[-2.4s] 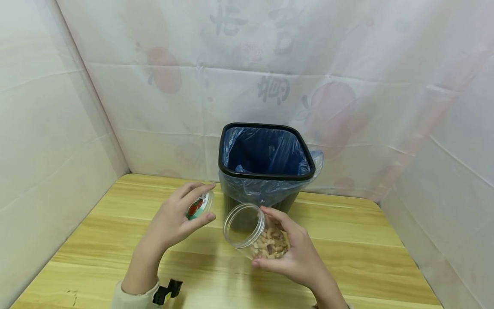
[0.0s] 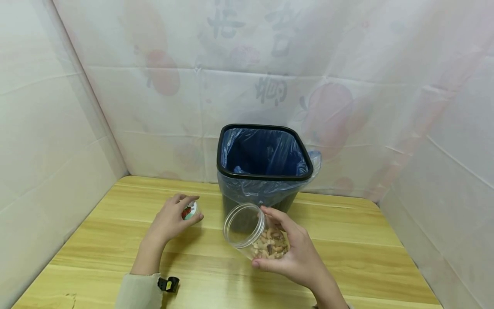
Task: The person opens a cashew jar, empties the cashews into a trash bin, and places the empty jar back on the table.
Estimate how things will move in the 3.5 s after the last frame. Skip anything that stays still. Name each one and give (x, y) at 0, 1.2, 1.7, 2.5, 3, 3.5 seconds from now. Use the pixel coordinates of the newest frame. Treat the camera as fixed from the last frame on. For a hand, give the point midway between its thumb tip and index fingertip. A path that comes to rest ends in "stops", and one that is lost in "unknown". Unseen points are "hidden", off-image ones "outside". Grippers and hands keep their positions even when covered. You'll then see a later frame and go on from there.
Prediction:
round jar lid with red and green label: (188, 210) (187, 219) (186, 223) stops
left hand: (207, 207) (203, 218) (202, 225) (208, 208) (221, 193) (245, 175)

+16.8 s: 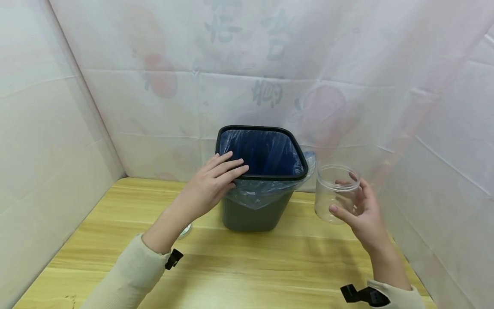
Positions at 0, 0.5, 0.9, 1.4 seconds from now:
clear plastic jar: (336, 195) (323, 214) (315, 221) (306, 228)
right hand: (350, 192) (336, 208) (327, 215) (316, 223)

